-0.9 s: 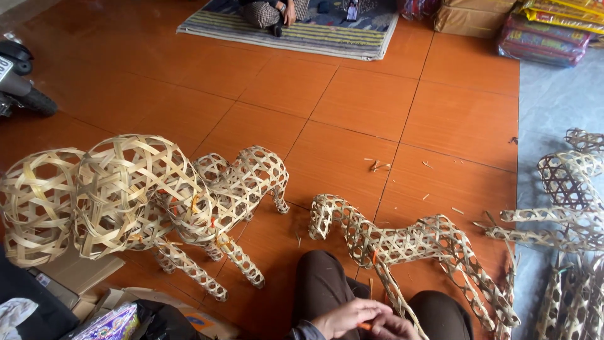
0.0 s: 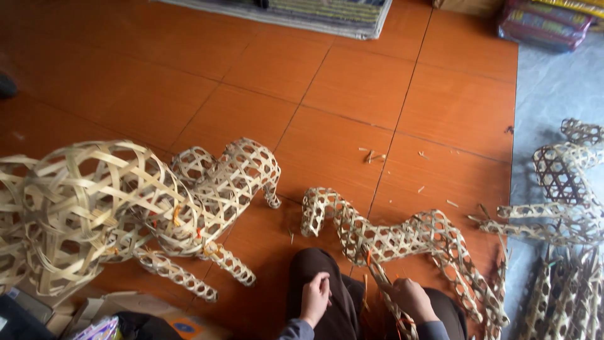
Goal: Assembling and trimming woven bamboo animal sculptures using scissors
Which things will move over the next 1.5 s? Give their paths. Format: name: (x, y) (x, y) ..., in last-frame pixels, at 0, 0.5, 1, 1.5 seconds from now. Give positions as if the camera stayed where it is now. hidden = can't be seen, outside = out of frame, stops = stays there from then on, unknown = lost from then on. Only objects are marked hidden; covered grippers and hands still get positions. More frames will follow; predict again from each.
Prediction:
small woven bamboo horse: (401, 241) (400, 241) (398, 240) (436, 177)

